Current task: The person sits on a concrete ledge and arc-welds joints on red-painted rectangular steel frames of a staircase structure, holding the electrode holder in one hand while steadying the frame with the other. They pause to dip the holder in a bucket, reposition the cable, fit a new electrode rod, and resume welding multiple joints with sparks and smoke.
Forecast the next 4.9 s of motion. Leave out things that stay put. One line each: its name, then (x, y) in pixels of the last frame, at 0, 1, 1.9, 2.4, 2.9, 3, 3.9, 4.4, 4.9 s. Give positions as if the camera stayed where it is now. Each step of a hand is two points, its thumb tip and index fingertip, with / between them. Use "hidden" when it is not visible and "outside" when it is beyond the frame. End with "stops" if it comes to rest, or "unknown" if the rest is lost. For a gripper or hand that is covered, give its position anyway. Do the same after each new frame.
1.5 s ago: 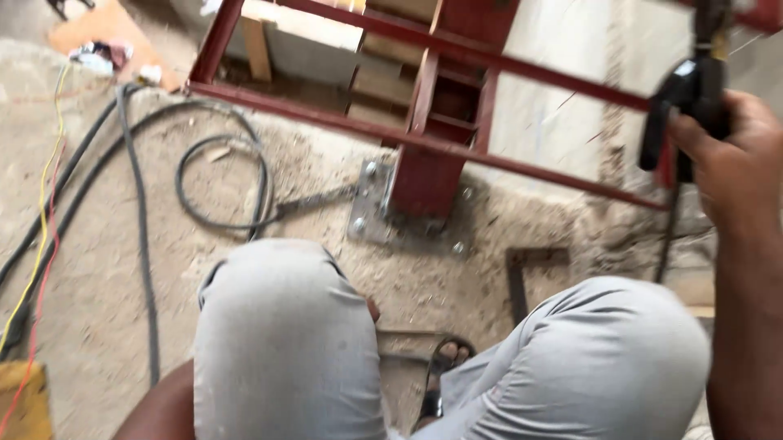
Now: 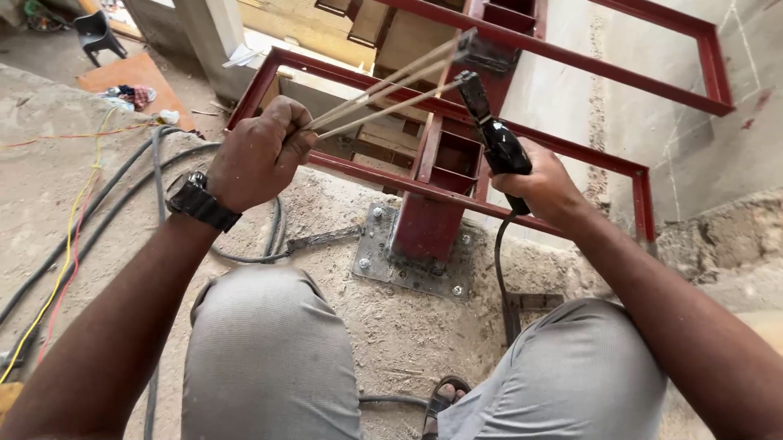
black electrode holder with cable: (499, 144) (494, 152) (638, 102) (654, 69) (720, 10) (724, 5) outside outside outside
bunch of spare welding rods: (379, 88) (386, 74) (267, 38) (221, 24) (252, 32) (255, 35) (276, 50) (261, 44) (246, 2)
single welding electrode rod: (389, 110) (381, 97) hidden hidden hidden outside hidden hidden outside
left hand: (308, 130)/(299, 126) (293, 86)/(286, 93) unknown
right hand: (495, 180)/(495, 171) (500, 201)/(496, 168) (673, 114)/(610, 99) (640, 85)/(640, 67) unknown

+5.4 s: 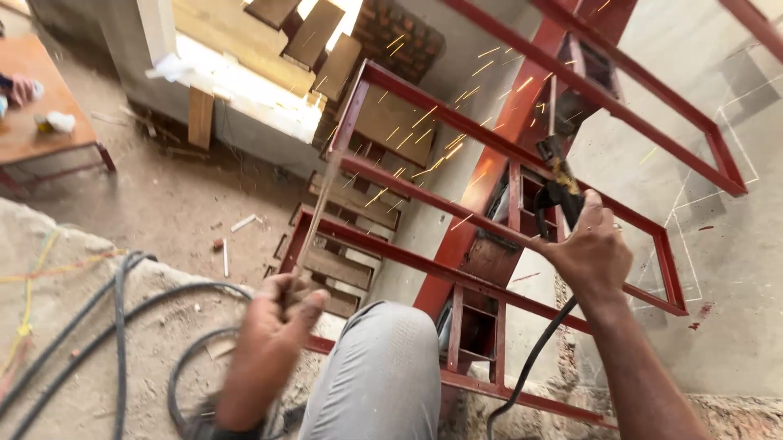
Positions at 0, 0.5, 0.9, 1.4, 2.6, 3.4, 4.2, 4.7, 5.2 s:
black electrode holder with cable: (564, 192) (546, 189) (555, 186) (558, 182) (549, 182) (546, 181) (538, 183) (529, 181) (533, 169)
bunch of spare welding rods: (316, 220) (456, 176) (484, 172) (489, 167) (495, 168) (494, 167) (492, 167) (488, 166) (489, 152)
left hand: (321, 291)/(308, 283) (499, 226)/(503, 231) (506, 227)/(502, 239) (507, 221)/(501, 233) (515, 225)/(506, 236) (514, 224)/(505, 234) (510, 225)/(501, 236) (507, 224)/(499, 235) (514, 212)/(504, 223)
right hand: (520, 245)/(597, 194) (524, 228)/(578, 185) (519, 226)/(582, 186) (517, 227)/(586, 191) (514, 223)/(579, 182) (511, 224)/(575, 183) (511, 225)/(571, 183) (506, 222)/(558, 187) (506, 211)/(547, 192)

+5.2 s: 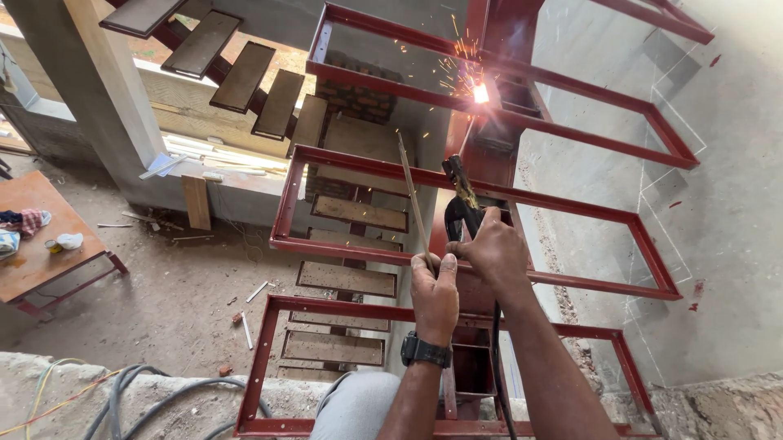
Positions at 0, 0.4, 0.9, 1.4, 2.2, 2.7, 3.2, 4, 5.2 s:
black electrode holder with cable: (466, 205) (466, 199) (461, 191) (467, 190) (477, 180) (476, 176) (484, 173) stops
bunch of spare welding rods: (414, 198) (399, 190) (382, 185) (373, 192) (454, 188) (408, 181) (354, 176) (366, 173) (367, 173)
single welding electrode rod: (467, 132) (467, 119) (455, 125) (463, 131) (477, 120) (486, 113) (498, 108) stops
left hand: (448, 255)/(442, 266) (439, 247)/(432, 258) (432, 242)/(426, 253) (422, 238)/(416, 246) (441, 250)/(431, 245) (424, 244)/(415, 247) (391, 234)/(381, 243) (402, 235)/(388, 241) (401, 234)/(388, 238)
right hand: (446, 252)/(486, 226) (444, 245)/(487, 219) (439, 240)/(483, 208) (442, 236)/(486, 209) (448, 223)/(496, 197) (449, 219)/(492, 197) (456, 215)/(498, 194) (451, 212)/(490, 192) (453, 211)/(492, 192)

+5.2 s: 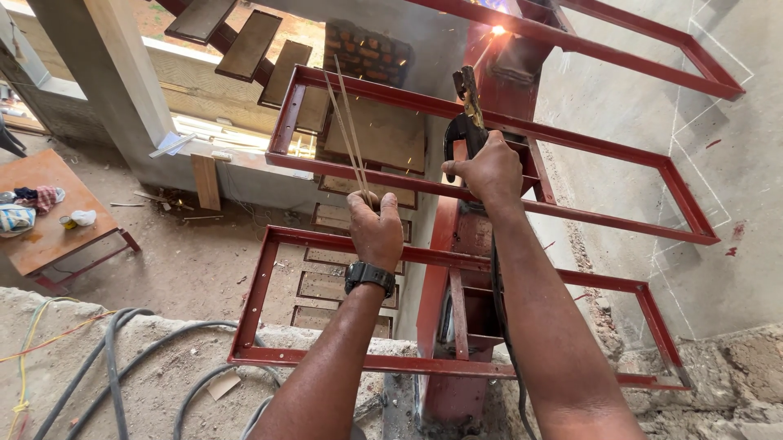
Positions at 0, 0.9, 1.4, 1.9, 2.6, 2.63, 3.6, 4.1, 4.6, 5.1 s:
single welding electrode rod: (483, 53) (483, 54) (478, 56) (486, 60) (500, 65) stops
right hand: (441, 170)/(482, 149) (445, 171)/(484, 148) (442, 171)/(480, 149) (447, 170)/(482, 153) (456, 177)/(491, 158) stops

